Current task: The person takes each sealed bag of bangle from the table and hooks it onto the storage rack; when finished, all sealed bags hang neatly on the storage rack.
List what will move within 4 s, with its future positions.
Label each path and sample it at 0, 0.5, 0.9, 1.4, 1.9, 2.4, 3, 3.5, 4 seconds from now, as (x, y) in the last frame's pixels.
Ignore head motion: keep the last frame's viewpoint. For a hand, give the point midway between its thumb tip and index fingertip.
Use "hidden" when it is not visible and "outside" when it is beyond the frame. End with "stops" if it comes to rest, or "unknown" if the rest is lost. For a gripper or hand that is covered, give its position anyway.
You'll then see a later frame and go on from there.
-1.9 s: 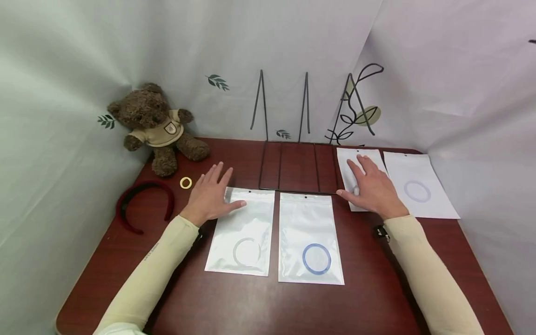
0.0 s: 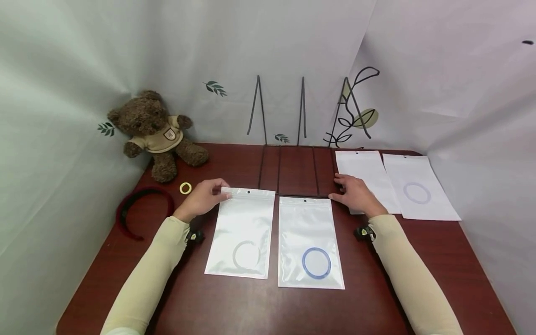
sealed bag with white bangle: (242, 233) (243, 227) (244, 219) (248, 202) (250, 179) (252, 167) (253, 154) (259, 138) (260, 122)
left hand: (225, 196) (223, 186) (219, 179) (218, 169) (216, 148) (216, 136) (221, 123) (227, 108) (230, 94)

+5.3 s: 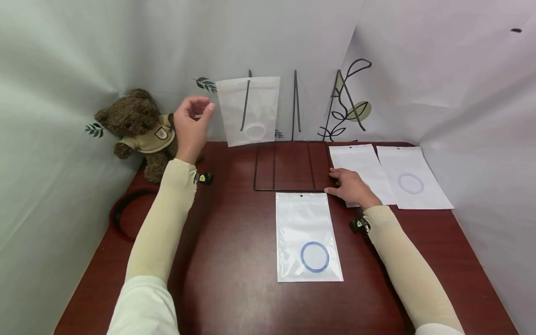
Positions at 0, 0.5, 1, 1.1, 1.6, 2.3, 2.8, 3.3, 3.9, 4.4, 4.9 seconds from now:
sealed bag with blue bangle: (307, 236) (307, 236) (307, 236) (307, 236) (307, 236) (305, 233) (294, 218) (294, 201) (299, 168) (298, 165) (298, 163)
left hand: (205, 100) (231, 140) (262, 174) (266, 181) (275, 198) (280, 197) (272, 182) (271, 164) (270, 144) (267, 137) (266, 132)

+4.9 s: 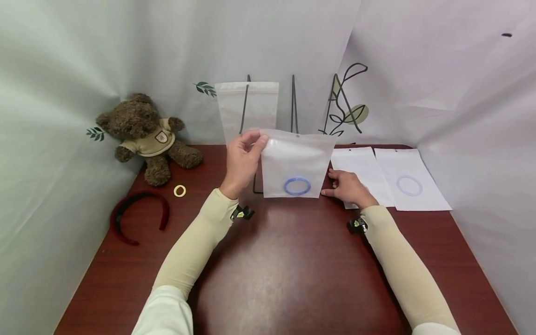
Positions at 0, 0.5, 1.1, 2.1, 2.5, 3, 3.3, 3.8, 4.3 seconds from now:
sealed bag with blue bangle: (296, 165) (295, 163) (294, 143) (291, 120) stops
left hand: (265, 135) (264, 132) (263, 115) (263, 92) (263, 89) (263, 88) (258, 94) (250, 131) (254, 163)

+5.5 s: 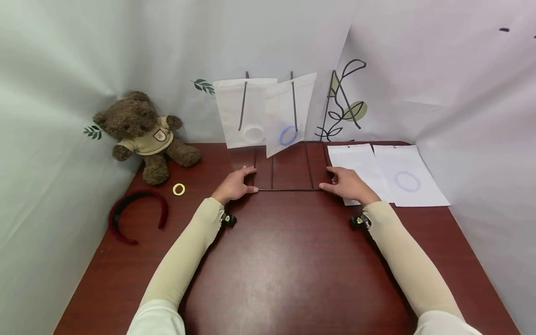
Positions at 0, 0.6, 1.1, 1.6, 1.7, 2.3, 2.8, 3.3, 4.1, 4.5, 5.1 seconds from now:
sealed bag with pinkish-brown bangle: (358, 169) (358, 169) (358, 169) (356, 174) (356, 173) (356, 187) (355, 194) (358, 193) (357, 187) (355, 174) (349, 163)
right hand: (322, 177) (346, 155) (359, 148) (360, 151) (360, 150) (361, 152) (355, 164) (367, 161) (382, 154) (390, 147) (384, 129)

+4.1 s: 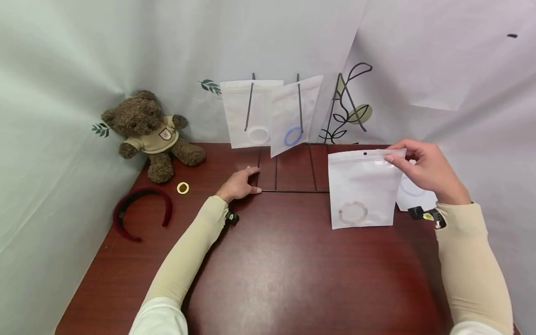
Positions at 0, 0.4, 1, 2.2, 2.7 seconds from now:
sealed bag with pinkish-brown bangle: (363, 188) (362, 175) (356, 164) (342, 126) (338, 116)
right hand: (387, 157) (395, 150) (389, 132) (367, 95) (360, 85)

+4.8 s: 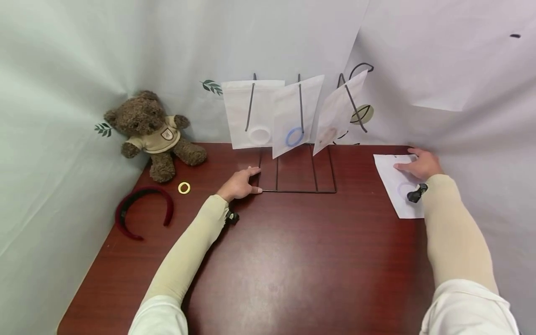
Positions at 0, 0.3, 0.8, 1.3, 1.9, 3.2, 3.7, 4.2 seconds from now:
sealed bag with lavender bangle: (405, 186) (403, 188) (391, 189) (385, 190) (369, 187) (312, 181) (299, 163) (300, 154)
right hand: (405, 157) (403, 159) (402, 162) (399, 160) (381, 157) (324, 151) (311, 135) (310, 124)

